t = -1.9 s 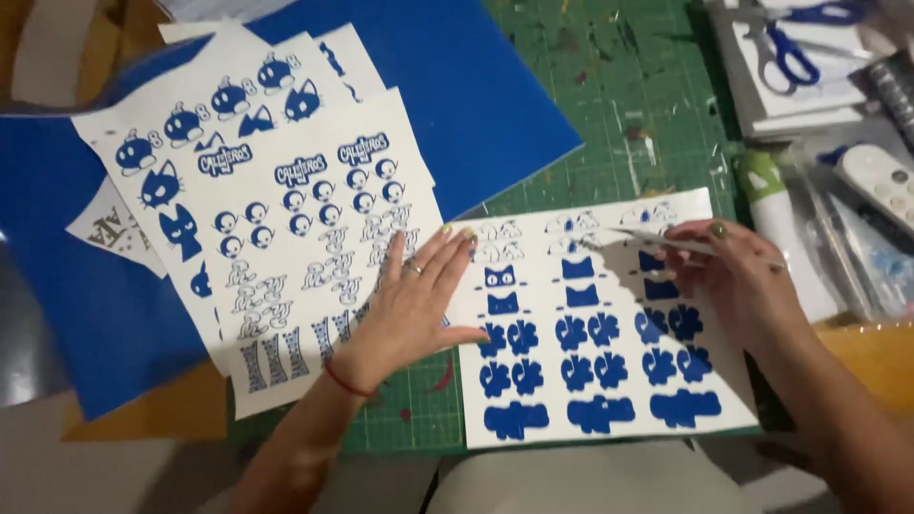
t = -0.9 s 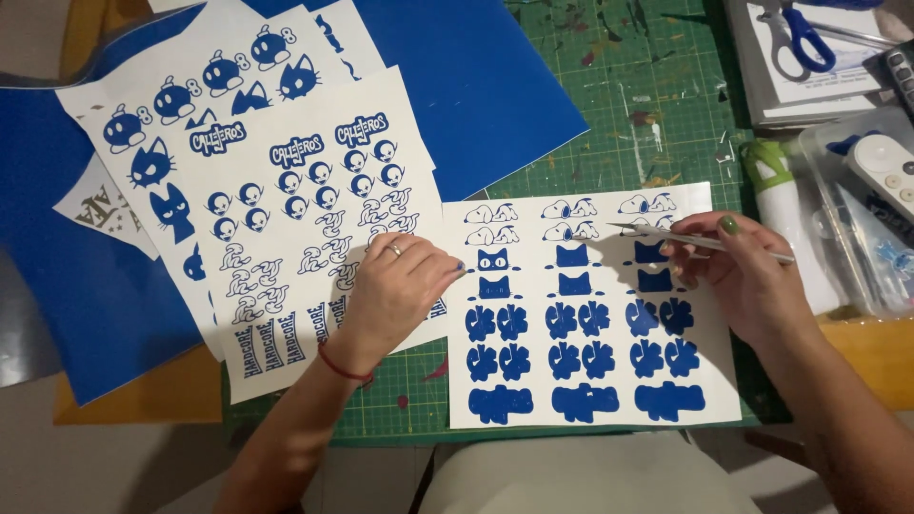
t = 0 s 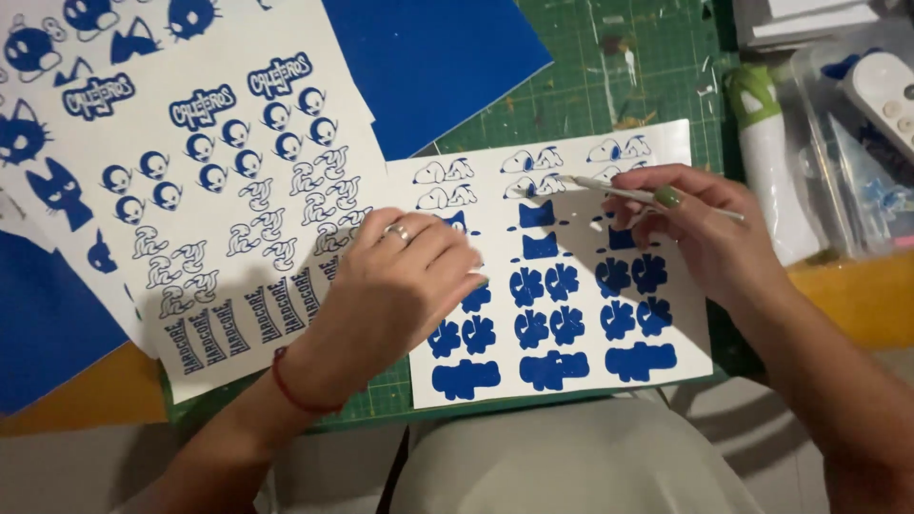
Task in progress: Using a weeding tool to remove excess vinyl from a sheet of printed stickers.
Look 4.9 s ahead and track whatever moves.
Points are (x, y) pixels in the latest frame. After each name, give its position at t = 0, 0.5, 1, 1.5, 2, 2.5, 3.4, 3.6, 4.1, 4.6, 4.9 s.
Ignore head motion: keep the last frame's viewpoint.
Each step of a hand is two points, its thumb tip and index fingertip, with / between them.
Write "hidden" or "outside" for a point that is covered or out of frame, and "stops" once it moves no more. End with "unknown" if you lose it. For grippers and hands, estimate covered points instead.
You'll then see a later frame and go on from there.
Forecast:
silver weeding knife: (650, 198) (639, 192) (657, 202) (638, 202) (635, 206) stops
left hand: (486, 276)/(474, 256) (535, 281)/(519, 205) (531, 294)/(520, 211) (528, 300)/(513, 210) (530, 301)/(514, 212) (531, 301)/(515, 214) (534, 295)/(512, 211) (533, 289)/(512, 209) (535, 289)/(515, 216) stops
right hand: (659, 195)/(625, 187) (646, 162)/(635, 187) (656, 167)/(661, 205) (633, 172)/(633, 200) (627, 178)/(628, 203) (629, 180)/(627, 203) (625, 181)/(623, 205) stops

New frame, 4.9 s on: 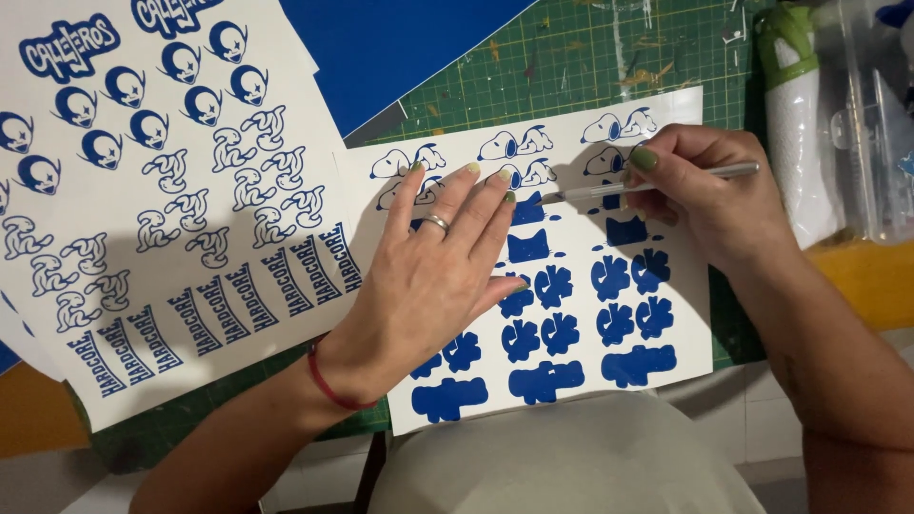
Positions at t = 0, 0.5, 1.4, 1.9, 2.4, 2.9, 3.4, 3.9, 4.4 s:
silver weeding knife: (646, 186) (652, 185) (662, 178) (664, 180) (661, 182) (656, 184) stops
small blue vinyl scraps: hidden hidden (449, 136) (390, 100) (386, 99) (389, 99) hidden hidden hidden
left hand: (529, 281)/(509, 191) (529, 281)/(508, 190) (440, 175)/(438, 129) (369, 166)/(392, 116) (379, 168)/(394, 109) (379, 168)/(395, 116) (485, 208)/(496, 168) (524, 252)/(526, 210) (523, 254)/(523, 212)
right hand: (639, 156)/(633, 182) (645, 150)/(640, 183) (667, 147)/(651, 181) (656, 140)/(650, 180) (649, 145)/(642, 182) (644, 150)/(632, 182) (637, 151)/(629, 183) stops

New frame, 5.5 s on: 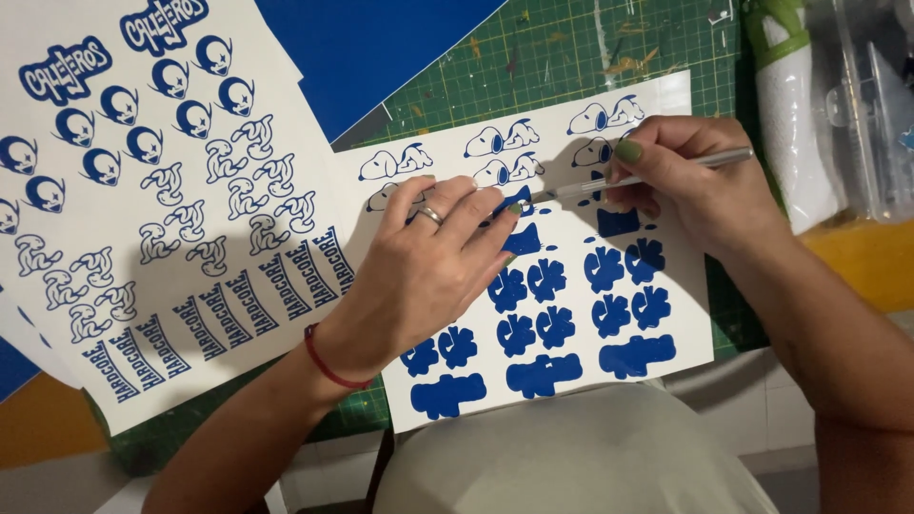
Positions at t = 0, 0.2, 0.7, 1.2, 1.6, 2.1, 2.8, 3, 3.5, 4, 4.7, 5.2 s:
left hand: (511, 251)/(511, 207) (509, 249)/(511, 207) (500, 230)/(499, 189) (496, 230)/(463, 209) (476, 216)/(475, 201) (473, 217)/(483, 194) (473, 217)/(483, 197) (474, 217)/(486, 191) (434, 179)/(426, 128) (408, 168)/(404, 166) (379, 157)/(421, 151) (380, 159)/(422, 153)
right hand: (620, 147)/(615, 171) (617, 150)/(611, 174) (620, 147)/(616, 171) (611, 153)/(597, 181) (608, 148)/(596, 180) (608, 151)/(596, 182) (603, 148)/(594, 181) (607, 151)/(595, 182) (618, 139)/(606, 175) (624, 139)/(618, 176) (615, 143)/(607, 177) (611, 143)/(602, 174)

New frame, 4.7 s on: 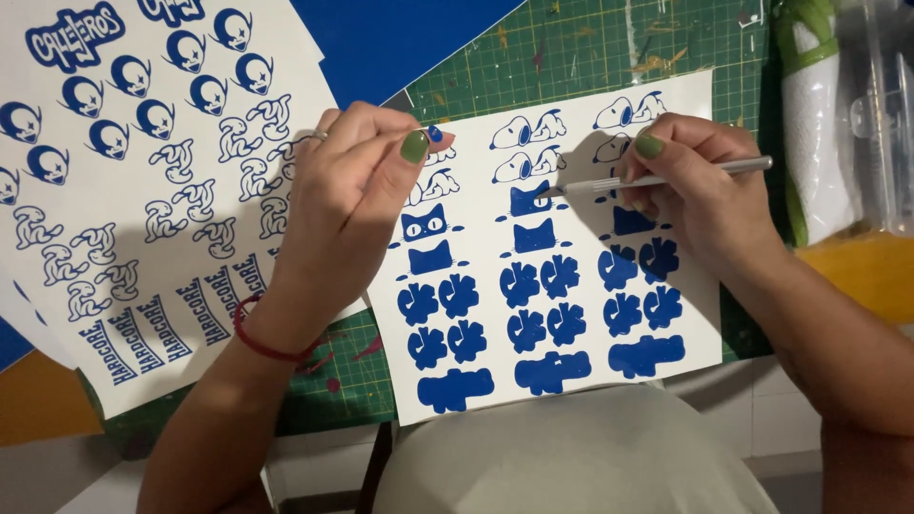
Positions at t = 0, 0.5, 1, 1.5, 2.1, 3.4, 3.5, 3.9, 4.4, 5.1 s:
silver weeding knife: (656, 178) (653, 178) (653, 180) (652, 179) (648, 181) (639, 185) (639, 186) (640, 184) (634, 187) (633, 188)
left hand: (410, 140)/(447, 138) (410, 142)/(448, 140) (409, 141)/(446, 134) (409, 138)/(447, 138) (407, 137)/(446, 140) (506, 244)/(517, 203) (506, 243)/(517, 200) (502, 237)/(512, 202) (501, 233)/(508, 208) (511, 236)/(521, 196)
right hand: (642, 141)/(631, 175) (638, 141)/(626, 172) (636, 144)/(622, 175) (634, 143)/(621, 172) (630, 145)/(619, 176) (620, 153)/(607, 178) (621, 154)/(605, 178) (627, 150)/(612, 176) (619, 157)/(606, 183) (617, 159)/(603, 179)

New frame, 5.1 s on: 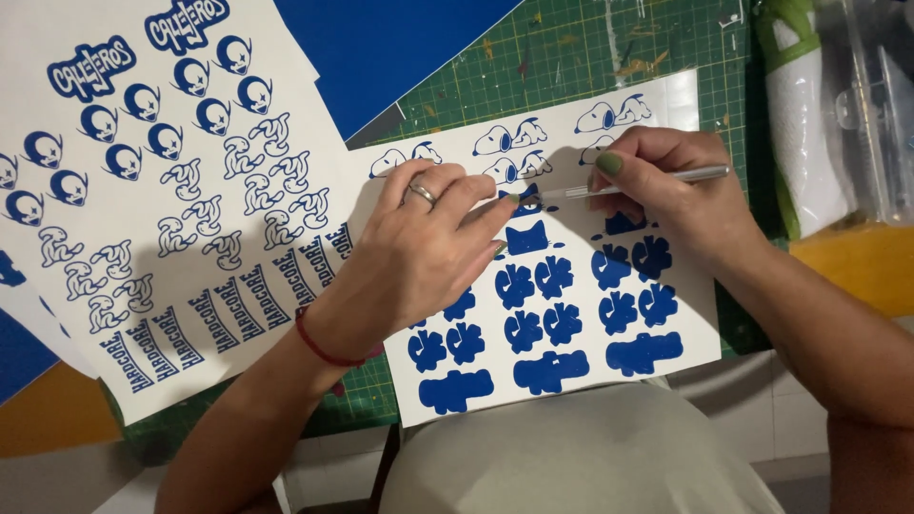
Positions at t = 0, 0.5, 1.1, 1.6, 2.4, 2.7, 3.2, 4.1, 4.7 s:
left hand: (504, 239)/(511, 199) (502, 236)/(505, 215) (500, 235)/(509, 205) (489, 225)/(501, 204) (494, 215)/(500, 202) stops
right hand: (604, 160)/(593, 180) (618, 148)/(605, 179) (618, 148)/(606, 179) (620, 147)/(610, 181) (613, 152)/(601, 181) (614, 153)/(600, 177) (603, 156)/(592, 182) stops

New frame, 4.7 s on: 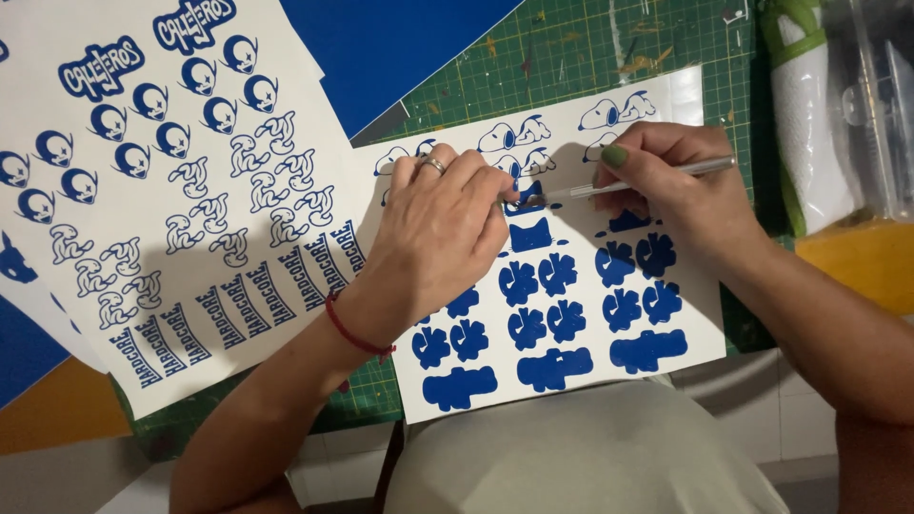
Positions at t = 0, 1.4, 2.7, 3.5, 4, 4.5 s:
left hand: (501, 210)/(504, 196) (515, 201)/(504, 185) (513, 204)/(505, 182) (498, 209)/(509, 180) (507, 226)/(522, 185) (511, 223)/(536, 186)

